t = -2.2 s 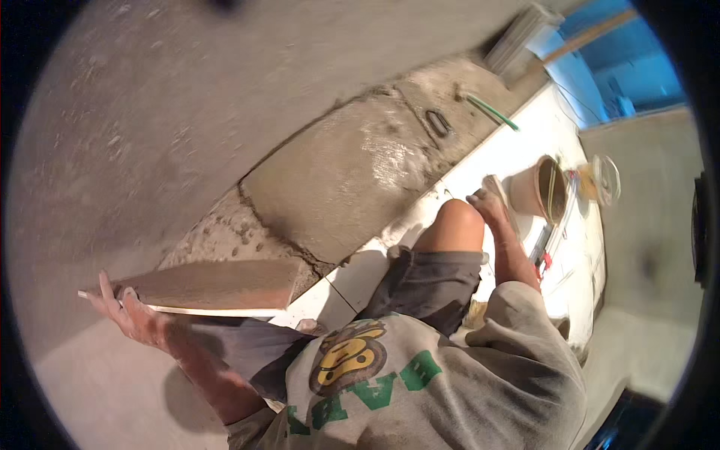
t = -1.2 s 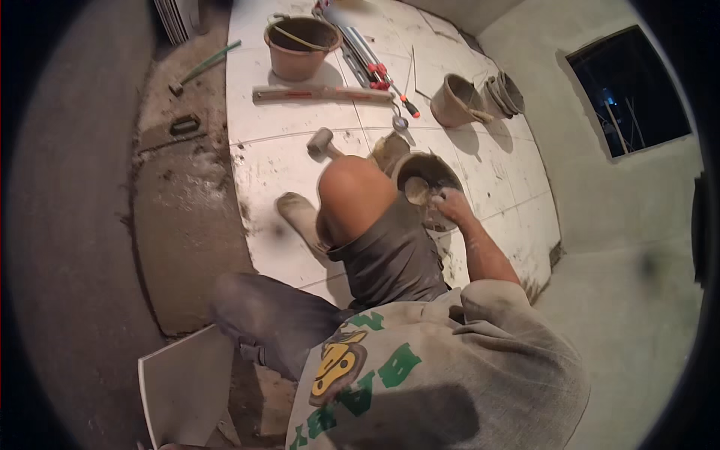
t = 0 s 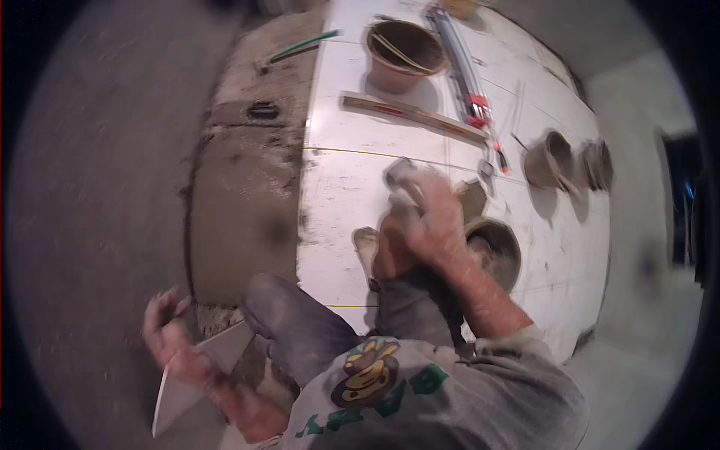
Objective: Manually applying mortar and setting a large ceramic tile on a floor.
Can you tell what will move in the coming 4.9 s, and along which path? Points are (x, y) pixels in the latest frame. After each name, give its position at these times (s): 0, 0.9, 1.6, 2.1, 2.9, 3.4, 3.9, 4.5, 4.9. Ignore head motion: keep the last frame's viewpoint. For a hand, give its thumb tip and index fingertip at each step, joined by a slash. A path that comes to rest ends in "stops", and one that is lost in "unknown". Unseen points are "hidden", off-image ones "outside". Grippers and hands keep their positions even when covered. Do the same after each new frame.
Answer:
mortar trowel: (565, 180) (565, 180) (565, 180) (564, 178) (550, 179) (565, 188) (551, 188) (581, 185) (547, 142)
left hand: (167, 329)/(158, 296) (320, 314)/(321, 309) (285, 178)/(277, 182) (552, 193)/(526, 181) (546, 164)/(528, 166) (543, 169)/(520, 153) (507, 187)/(494, 184) (522, 192)/(503, 192) (496, 212)/(481, 213)
right hand: (401, 197)/(407, 178) (504, 270)/(511, 268) (620, 335)/(620, 338) (572, 194)/(573, 195) (551, 191)/(550, 188) (563, 205)/(564, 203) (557, 212)/(553, 213) (582, 205)/(580, 209) (565, 182)/(565, 181)

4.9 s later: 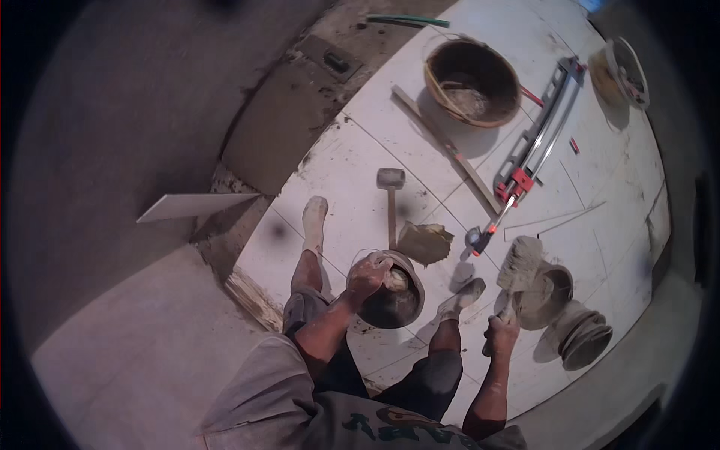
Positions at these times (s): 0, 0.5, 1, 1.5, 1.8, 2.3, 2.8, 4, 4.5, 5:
mortar trowel: (518, 273) (320, 126) (264, 118) (294, 127) (324, 138) (498, 285) (533, 298) (398, 177) (263, 159) (273, 154)
left hand: (394, 270)/(392, 259) (318, 218)/(319, 214) (287, 197)/(292, 197) (291, 196)/(295, 196) (305, 206)/(308, 206) (346, 228)/(346, 227) (362, 239)/(355, 234) (313, 213)/(321, 216) (265, 196)/(273, 199) (266, 195)/(272, 193)
right hand: (492, 316)/(497, 316) (336, 159)/(341, 160) (280, 135)/(285, 136) (315, 146)/(322, 146) (345, 173)/(348, 173) (464, 321)/(467, 322) (520, 315)/(520, 320) (410, 226)/(413, 225) (286, 174)/(293, 168) (295, 166)/(301, 160)

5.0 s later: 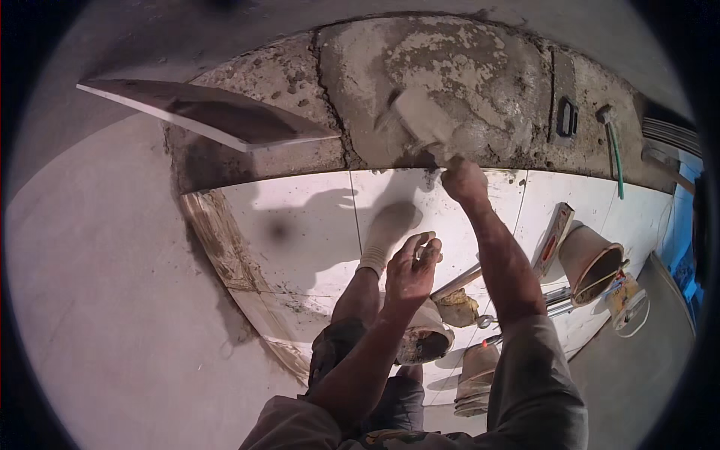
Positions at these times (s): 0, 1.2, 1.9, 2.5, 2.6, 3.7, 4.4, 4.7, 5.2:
large white ceramic tile: (214, 114) (214, 114) (214, 114) (214, 114) (214, 114) (181, 85) (328, 29) (430, 56) (447, 82)
mortar trowel: (425, 121) (483, 396) hidden hidden hidden hidden hidden hidden hidden
left hand: (434, 246)/(432, 235) (437, 372)/(438, 361) (267, 305)/(266, 297) (220, 348)/(229, 341) (222, 345)/(231, 338) (238, 194)/(242, 188) (275, 115)/(287, 103) (287, 102)/(299, 93) (333, 97)/(334, 96)
right hand: (443, 173)/(449, 167) (467, 406)/(467, 405) (530, 425)/(530, 416) (426, 237)/(445, 193) (303, 197)/(341, 157) (176, 106)/(176, 94) (480, 73)/(491, 57) (589, 101)/(582, 98) (569, 107)/(564, 108)

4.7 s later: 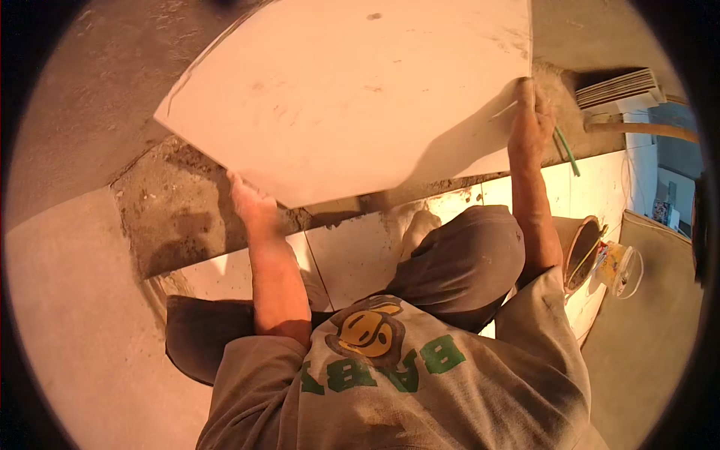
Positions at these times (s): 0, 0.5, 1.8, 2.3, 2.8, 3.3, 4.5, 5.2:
large white ceramic tile: (360, 96) (382, 122) (366, 145) (363, 146) (371, 134) (371, 130) (371, 139) (375, 131)
left hand: (231, 168)/(241, 159) (275, 158)/(275, 158) (279, 181)/(276, 180) (272, 160)/(267, 163) (288, 136)/(257, 129) (263, 137)/(242, 144) (270, 151)/(270, 155) (282, 147)/(268, 136)
right hand: (518, 84)/(511, 86) (503, 107)/(499, 111) (464, 113)/(471, 120) (501, 105)/(504, 104) (472, 93)/(470, 96) (463, 119)/(468, 120) (465, 118)/(472, 123) (457, 109)/(460, 112)

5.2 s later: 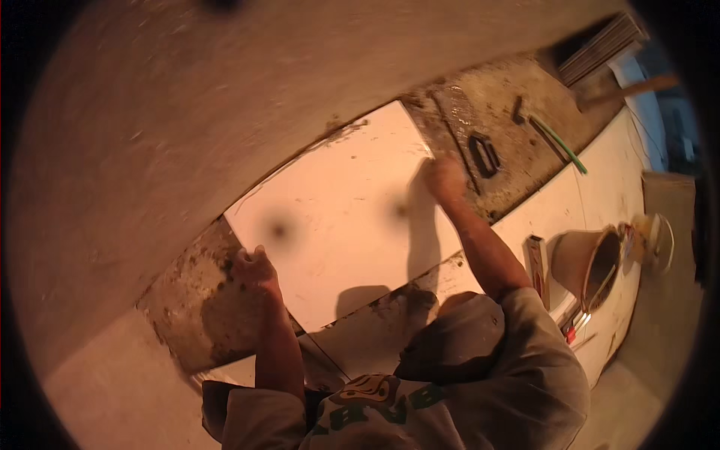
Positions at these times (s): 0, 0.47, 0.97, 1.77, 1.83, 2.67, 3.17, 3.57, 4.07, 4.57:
rubber mallet with wooden handle: hidden hidden hidden (477, 342) (476, 339) (494, 222) (496, 208) (521, 214) (520, 215) (490, 180)
left hand: (267, 255)/(252, 249) (375, 221)/(343, 180) (380, 220)/(341, 176) (365, 213)/(335, 164) (364, 218)/(336, 166) (360, 227)/(336, 172) (358, 229)/(335, 175) (355, 229)/(334, 177) (356, 231)/(334, 178) (345, 237)/(333, 181)
right hand: (427, 163)/(431, 163) (452, 153)/(455, 148) (500, 220)/(499, 223) (473, 349)/(476, 349) (470, 345)/(472, 346) (484, 253)/(490, 250) (491, 242)/(498, 242) (508, 238)/(513, 241) (498, 246)/(506, 245) (464, 241)/(468, 231)

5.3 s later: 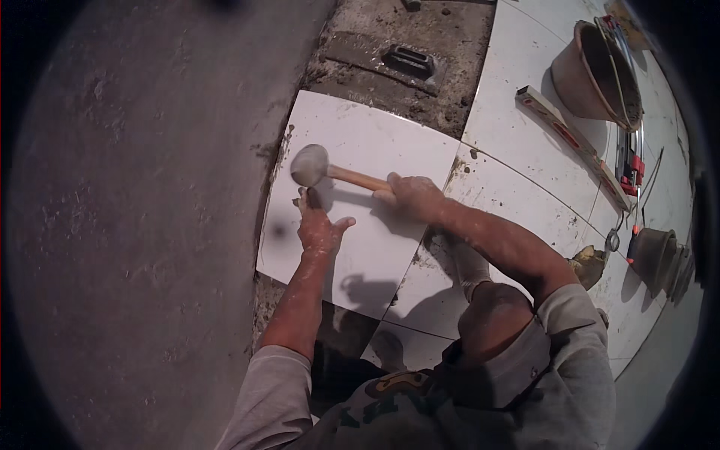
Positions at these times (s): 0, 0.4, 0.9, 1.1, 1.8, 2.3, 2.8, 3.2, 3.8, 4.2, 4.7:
rubber mallet with wooden handle: (341, 174) (323, 193) (323, 244) (358, 213) (437, 183) (415, 192) (477, 111) (442, 126) (346, 144) (346, 174) (356, 176)
left hand: (352, 222)/(306, 189) (342, 231)/(290, 215) (326, 235)/(291, 209) (326, 242)/(285, 214) (325, 243)/(283, 213) (323, 244)/(282, 214) (325, 243)/(282, 215) (327, 244)/(285, 217) stops
right hand: (371, 198)/(390, 189) (379, 222)/(392, 209) (383, 248)/(393, 227) (399, 232)/(416, 223) (462, 223)/(466, 231) (453, 224)/(458, 233) (498, 135)/(506, 169) (471, 166)/(478, 187) (397, 195)/(407, 194) (392, 206)/(407, 199) (402, 207)/(420, 200)

